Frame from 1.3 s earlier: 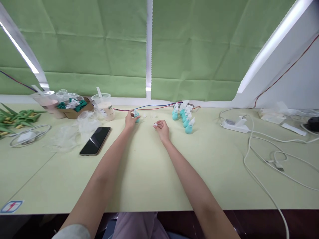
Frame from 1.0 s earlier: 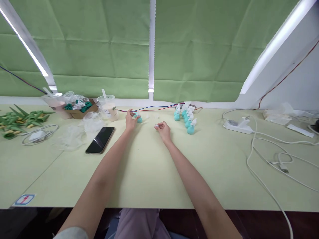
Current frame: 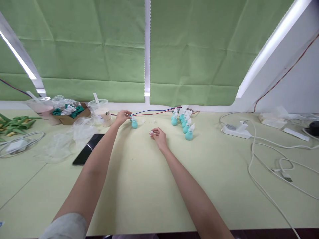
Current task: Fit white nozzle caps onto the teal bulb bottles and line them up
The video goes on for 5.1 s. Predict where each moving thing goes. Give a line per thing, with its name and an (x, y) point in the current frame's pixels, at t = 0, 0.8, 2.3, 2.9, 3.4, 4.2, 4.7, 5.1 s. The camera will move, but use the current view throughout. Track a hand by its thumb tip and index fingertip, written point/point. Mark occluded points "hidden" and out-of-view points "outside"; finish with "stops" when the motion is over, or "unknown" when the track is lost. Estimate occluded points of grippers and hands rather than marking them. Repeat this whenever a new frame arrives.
white nozzle cap: (152, 133) (150, 134) (143, 138) (144, 137) (144, 138) (144, 138) (137, 135) (138, 135)
left hand: (132, 118)/(132, 114) (122, 108)/(123, 105) (145, 138)/(147, 135) (145, 139)/(146, 135) (145, 139)/(146, 136) (145, 139)/(147, 135) (138, 136)/(139, 135) (138, 135)/(139, 135)
right hand: (150, 133)/(152, 132) (149, 134)/(151, 132) (144, 137)/(145, 136) (144, 136)/(146, 137) (145, 136)/(145, 137) (146, 136)/(148, 135) (148, 127)/(147, 127) (148, 124)/(147, 123)

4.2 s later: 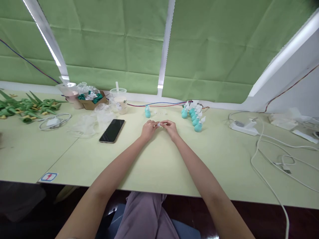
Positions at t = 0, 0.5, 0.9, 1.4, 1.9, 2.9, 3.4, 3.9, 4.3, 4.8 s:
teal bulb bottle: (148, 114) (148, 114) (148, 114) (148, 114) (148, 114) (148, 114) (148, 114) (148, 114) (145, 116) (154, 124)
white nozzle cap: (158, 124) (151, 122) (153, 122) (155, 124) (155, 123) (146, 119) (146, 121) (147, 120) (150, 117) (154, 113)
left hand: (158, 126)/(160, 123) (151, 123)/(152, 122) (151, 122)/(152, 122) (152, 123)/(153, 123) (153, 123)/(153, 124) (145, 117)/(145, 117) (145, 118)/(146, 118) (145, 119)/(146, 119) (146, 119)/(143, 114) (156, 124)/(156, 122)
right hand: (160, 123)/(160, 123) (160, 116)/(159, 116) (159, 113)/(159, 113) (160, 115)/(159, 114) (160, 115)/(159, 113) (154, 115)/(154, 114) (155, 113)/(155, 114) (150, 106)/(149, 102) (148, 112)/(147, 110) (158, 121)/(157, 122)

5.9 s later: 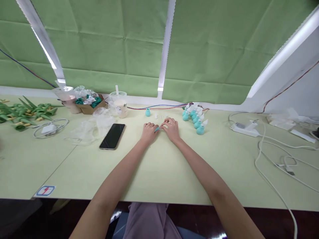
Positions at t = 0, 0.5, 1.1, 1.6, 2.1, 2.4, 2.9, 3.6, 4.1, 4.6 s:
teal bulb bottle: (157, 129) (157, 130) (157, 129) (158, 130) (155, 129) (156, 129) (156, 129) (156, 126) (156, 123) (150, 124)
left hand: (158, 130)/(159, 128) (158, 131)/(159, 128) (158, 130)/(158, 128) (159, 130)/(159, 128) (157, 130)/(157, 127) (157, 130)/(157, 128) (157, 130)/(157, 127) (157, 128)/(156, 126) (158, 124)/(157, 126) (153, 124)/(151, 124)
right hand: (162, 125)/(161, 127) (162, 126)/(161, 128) (162, 124)/(162, 124) (161, 125)/(161, 127) (164, 116)/(164, 118) (162, 117)/(161, 118) (163, 113)/(162, 113) (159, 126)/(158, 124) (159, 123)/(158, 122) (166, 118)/(165, 114)

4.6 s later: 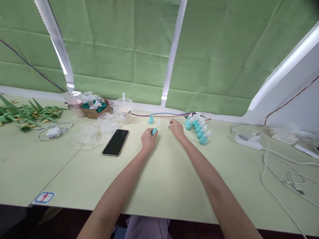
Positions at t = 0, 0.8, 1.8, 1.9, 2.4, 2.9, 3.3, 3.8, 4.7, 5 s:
teal bulb bottle: (154, 131) (155, 132) (151, 122) stops
teal bulb bottle: hidden hidden hidden hidden hidden hidden (155, 135) (154, 140) (150, 128) (149, 124)
white nozzle cap: hidden hidden hidden hidden hidden hidden (163, 132) (159, 138) (167, 133) (166, 135)
left hand: (157, 131)/(155, 131) (158, 132)/(156, 132) (151, 120)/(150, 119) (151, 120)/(150, 119) (147, 124)/(145, 123) (146, 132)/(147, 132) (158, 139)/(158, 131) (158, 139)/(156, 139) (152, 122)/(150, 121) (153, 123)/(150, 120)
right hand: (169, 126)/(169, 122) (170, 127)/(171, 121) (174, 130)/(171, 128) (174, 130)/(171, 128) (184, 124)/(183, 118) unknown

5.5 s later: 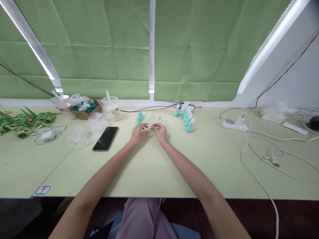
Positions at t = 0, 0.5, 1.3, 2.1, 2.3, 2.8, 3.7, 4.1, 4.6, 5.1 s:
white nozzle cap: (151, 127) (147, 131) (147, 131) (146, 130) (144, 127) (137, 126) (143, 131) stops
left hand: (147, 128)/(147, 124) (147, 132)/(148, 134) (147, 131)/(148, 134) (147, 131)/(146, 134) (144, 129)/(143, 133) (135, 127)/(138, 128) (139, 131)/(141, 131) (141, 131)/(141, 132) stops
right hand: (151, 126)/(152, 127) (147, 130)/(149, 130) (147, 130)/(148, 130) (148, 128)/(148, 128) (155, 127)/(153, 126) (149, 129)/(148, 125) (153, 116)/(152, 116) (152, 118)/(151, 120) (153, 119)/(152, 120) (151, 117)/(150, 116)

